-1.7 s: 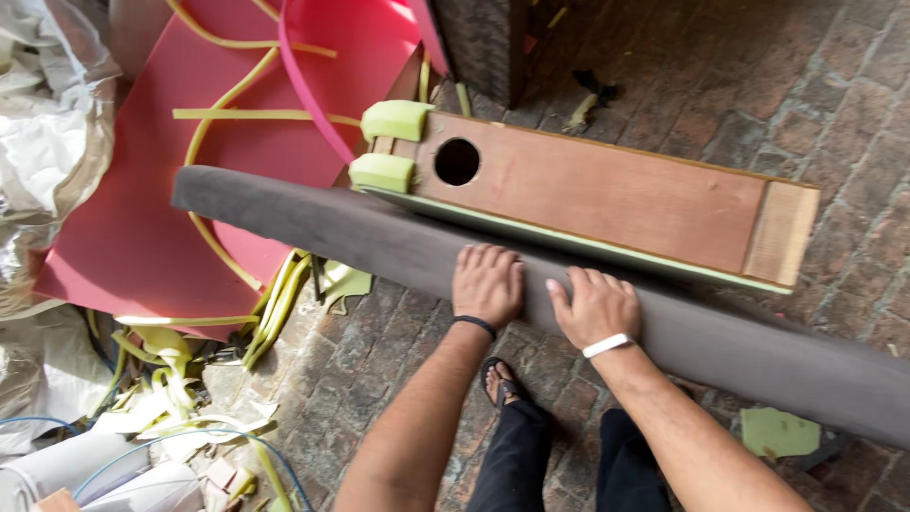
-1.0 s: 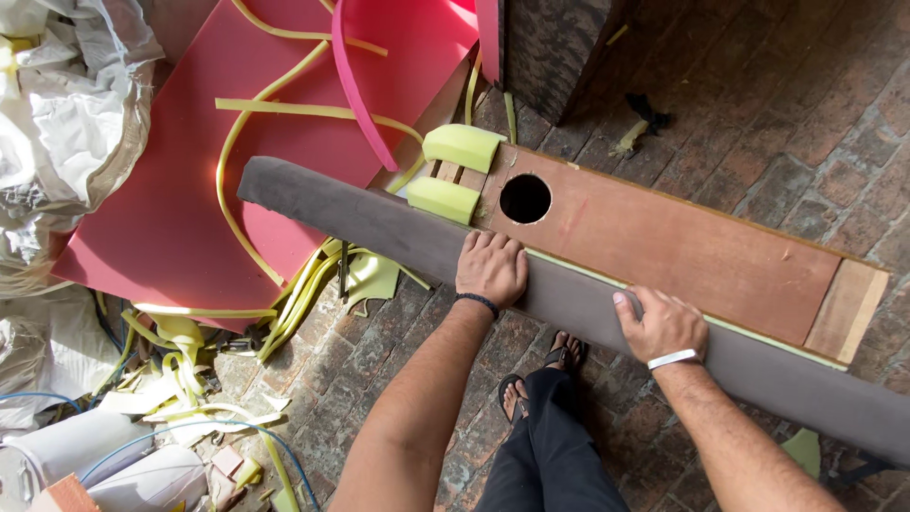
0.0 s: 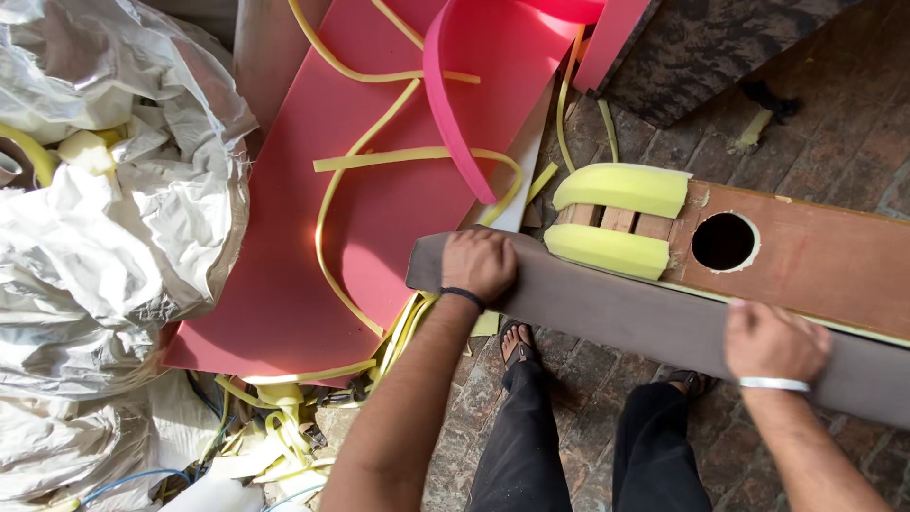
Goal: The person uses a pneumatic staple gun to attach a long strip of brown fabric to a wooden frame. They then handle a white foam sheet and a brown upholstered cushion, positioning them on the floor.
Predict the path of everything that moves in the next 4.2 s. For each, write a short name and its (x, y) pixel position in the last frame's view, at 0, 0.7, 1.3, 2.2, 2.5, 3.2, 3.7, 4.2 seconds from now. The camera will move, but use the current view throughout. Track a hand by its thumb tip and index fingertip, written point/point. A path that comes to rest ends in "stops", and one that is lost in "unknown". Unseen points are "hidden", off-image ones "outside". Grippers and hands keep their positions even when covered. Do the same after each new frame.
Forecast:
left hand: (509, 242)/(500, 249) (440, 212)/(446, 237) (519, 269)/(513, 261) (643, 396)/(645, 349) (659, 394)/(640, 337) (811, 435)/(787, 397) outside outside
right hand: (734, 300)/(746, 313) (526, 256)/(541, 278) (530, 263)/(536, 276) (819, 455)/(810, 434) outside outside outside outside

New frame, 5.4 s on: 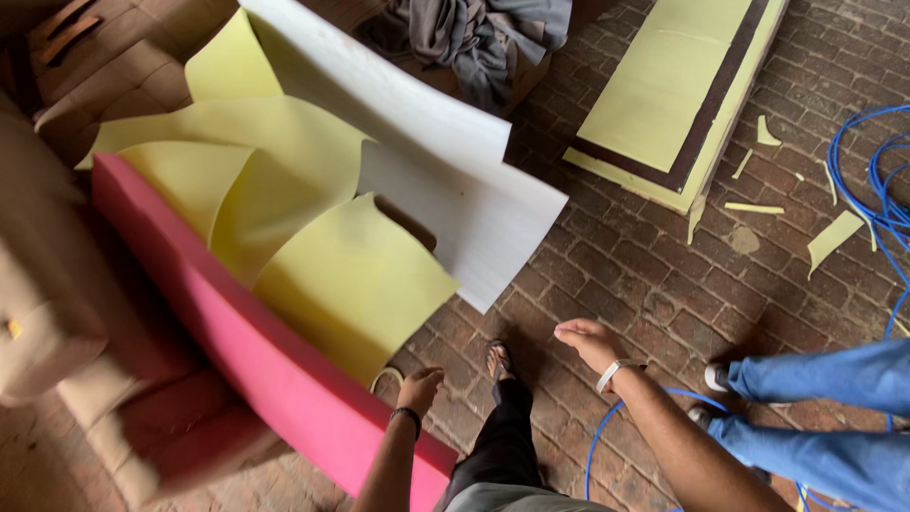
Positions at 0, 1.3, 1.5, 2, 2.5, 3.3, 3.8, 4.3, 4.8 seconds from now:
white foam sheet: (434, 178) (405, 125) (407, 133) (419, 123) (508, 227) outside outside outside outside
left hand: (442, 368)/(445, 365) (502, 280)/(497, 292) (532, 280)/(528, 293) (518, 212)/(486, 234) (535, 334)/(530, 338) outside outside outside outside
right hand: (559, 331)/(557, 330) (468, 154)/(467, 153) (467, 162)/(459, 151) (457, 191)/(445, 190) (540, 304)/(507, 300) outside outside outside outside

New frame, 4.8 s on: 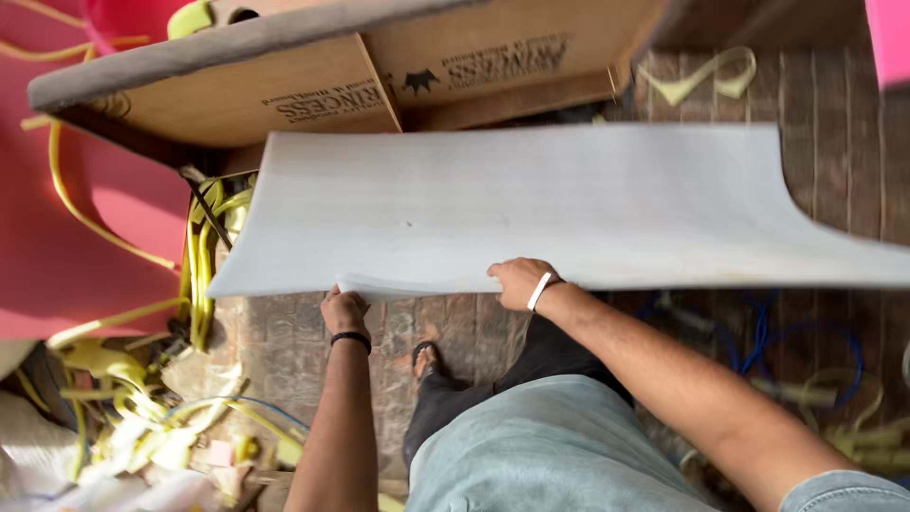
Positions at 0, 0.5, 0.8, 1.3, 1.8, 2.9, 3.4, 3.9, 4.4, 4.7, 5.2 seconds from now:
white foam sheet: (526, 206) (480, 289) (477, 309) (484, 317) (497, 277) (661, 240) (630, 248) (646, 238) (583, 312) (461, 337) (422, 341)
left hand: (357, 299)/(358, 278) (347, 378)/(350, 360) (359, 384)/(366, 368) (343, 275)/(342, 285) (250, 198)/(264, 180) (473, 175)/(480, 186) (455, 339)/(452, 291) (471, 285)/(492, 286) (381, 323)/(450, 329) (297, 281)/(296, 238) (281, 275)/(287, 259)
right hand: (506, 300)/(493, 280) (513, 411)/(524, 382) (530, 434)/(540, 411) (583, 365)/(650, 348) (563, 374)/(598, 351) (408, 330)/(417, 296) (457, 290)/(502, 292) (442, 456)/(399, 456) (374, 444)/(360, 404) outside (283, 506)/(299, 509)

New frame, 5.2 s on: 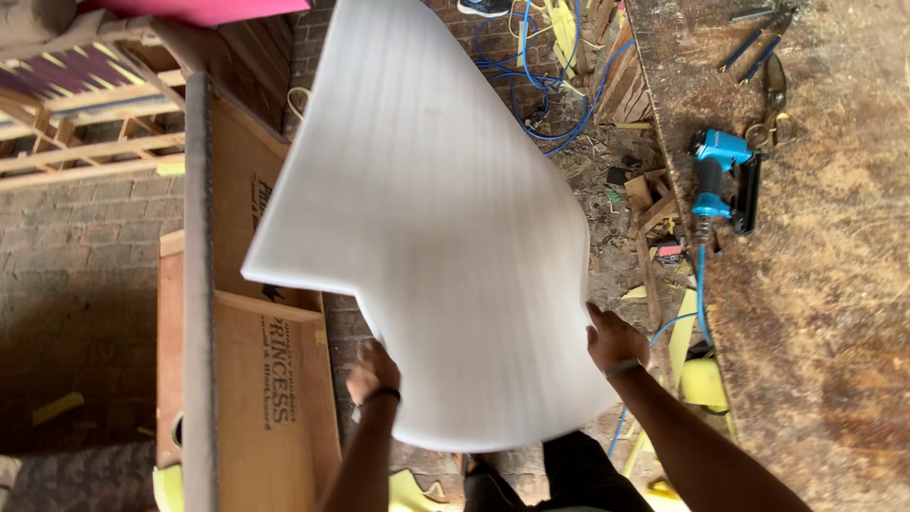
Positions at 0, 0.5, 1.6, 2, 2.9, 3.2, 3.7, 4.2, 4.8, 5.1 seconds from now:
white foam sheet: (434, 228) (402, 295) (446, 286) (492, 231) stops
left hand: (370, 338)/(366, 352) (384, 401)/(373, 404) (387, 403)/(353, 401) (420, 395)/(410, 387) (432, 353)/(431, 344) (447, 316)/(488, 294) (364, 236)/(397, 243) (287, 117)/(315, 124) (289, 52)/(314, 56) (292, 10)/(315, 13)
right hand: (589, 329)/(587, 312) (512, 398)/(506, 402) (623, 368)/(646, 345) (534, 363)/(538, 351) (512, 348)/(516, 331) (464, 376)/(448, 312) (363, 293)/(363, 231) (258, 153)/(271, 104) (268, 54)/(275, 26) outside

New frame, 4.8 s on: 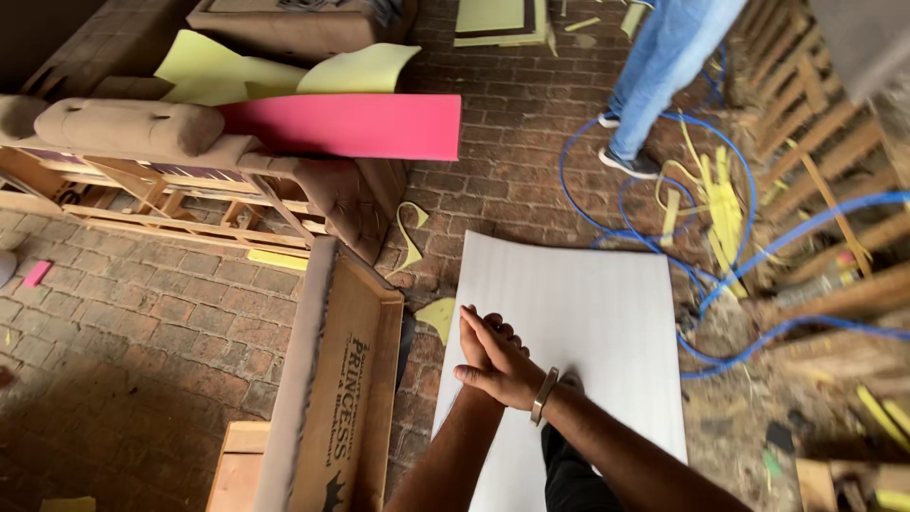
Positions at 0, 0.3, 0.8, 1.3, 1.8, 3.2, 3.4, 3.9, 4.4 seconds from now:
long thick pink foam slab: (341, 125) (341, 125) (341, 125) (315, 107) (314, 145) outside (244, 75) (298, 85) (298, 85)
small square yellow foam sheet: (355, 71) (355, 71) (355, 71) (355, 71) (355, 71) outside outside hidden hidden
large thin yellow foam sheet: (227, 74) (227, 74) (227, 74) (227, 74) (227, 74) (227, 74) (227, 74) (227, 74) (170, 42)
narrow thick yellow foam slab: hidden hidden hidden hidden hidden (326, 91) (326, 91) (292, 106) outside
left hand: (463, 310)/(494, 326) (468, 228)/(492, 234) (467, 112)/(487, 113) (400, 143)/(408, 150) (418, 157)/(418, 187) (342, 114)/(341, 130) (346, 120)/(346, 134) (366, 147)/(370, 159) (347, 133)/(349, 144)
right hand: (457, 375)/(466, 310) (478, 251)/(480, 207) (469, 114)/(470, 98) (426, 109)/(432, 108) (387, 101)/(402, 106) outside (250, 45)/(252, 48) (315, 92)/(325, 104) outside

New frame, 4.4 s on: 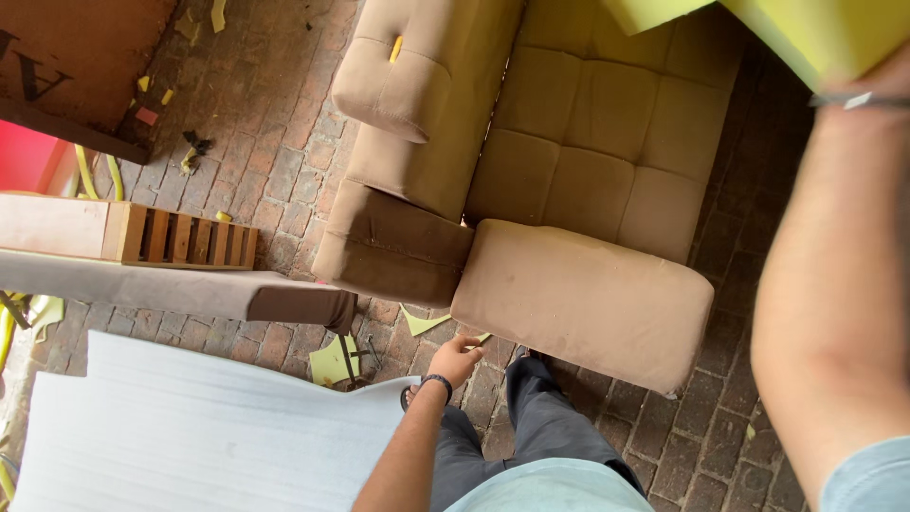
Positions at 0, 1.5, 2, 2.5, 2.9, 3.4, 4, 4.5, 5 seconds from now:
brown upholstered sofa armrest: (519, 292) (497, 307) (505, 314) (525, 453) outside outside outside outside outside
large thin yellow foam sheet: (668, 11) (544, 221) (544, 221) (544, 221) (544, 221) (544, 221) (544, 221) (544, 221) hidden
narrow thick yellow foam slab: (818, 36) (482, 151) (449, 184) stops
left hand: (481, 351)/(477, 343) (369, 280)/(340, 281) (378, 269)/(356, 268) (430, 441)/(428, 434) outside (424, 480)/(441, 460) outside outside outside
right hand: (817, 1)/outside (500, 224)/(505, 212) (419, 363)/(433, 348) (408, 481)/(465, 435) outside/(511, 496) outside outside outside outside

